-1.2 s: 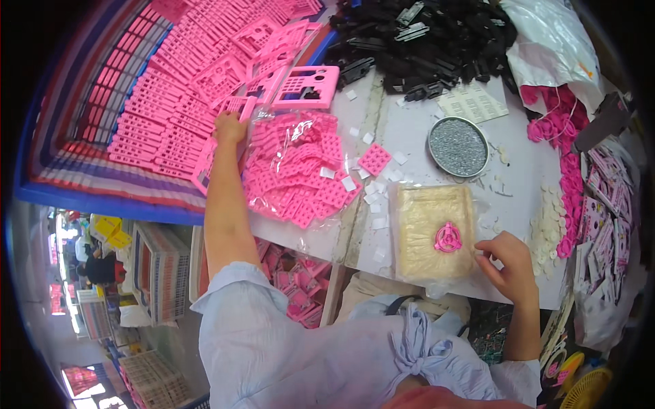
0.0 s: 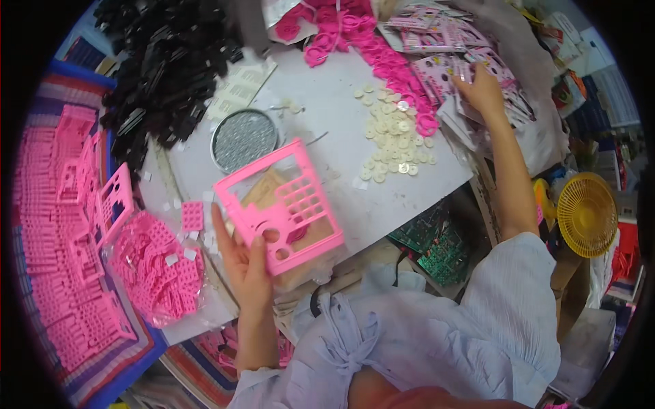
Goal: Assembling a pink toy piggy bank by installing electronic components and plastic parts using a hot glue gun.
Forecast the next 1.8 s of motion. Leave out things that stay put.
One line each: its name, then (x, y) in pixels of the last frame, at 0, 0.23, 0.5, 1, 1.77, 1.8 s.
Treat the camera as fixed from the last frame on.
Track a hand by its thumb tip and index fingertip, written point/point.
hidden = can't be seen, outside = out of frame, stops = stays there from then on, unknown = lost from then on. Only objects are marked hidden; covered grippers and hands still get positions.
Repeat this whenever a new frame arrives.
pink plastic front panel: (278, 208) (277, 209) (288, 214) (236, 219) (226, 219) (223, 219)
printed cartoon faceplate: hidden (498, 94) (350, 170) (305, 183) (279, 211) (273, 212)
left hand: (261, 235)/(219, 205) (262, 234)/(225, 203) (232, 231)/(244, 199) (243, 261)/(230, 237) (203, 217)/(190, 204) (203, 222)/(193, 207)
right hand: (457, 79)/(480, 68) (501, 57)/(497, 53) (386, 218)/(357, 196) (337, 236)/(313, 195) (312, 262)/(280, 240) (303, 268)/(271, 249)

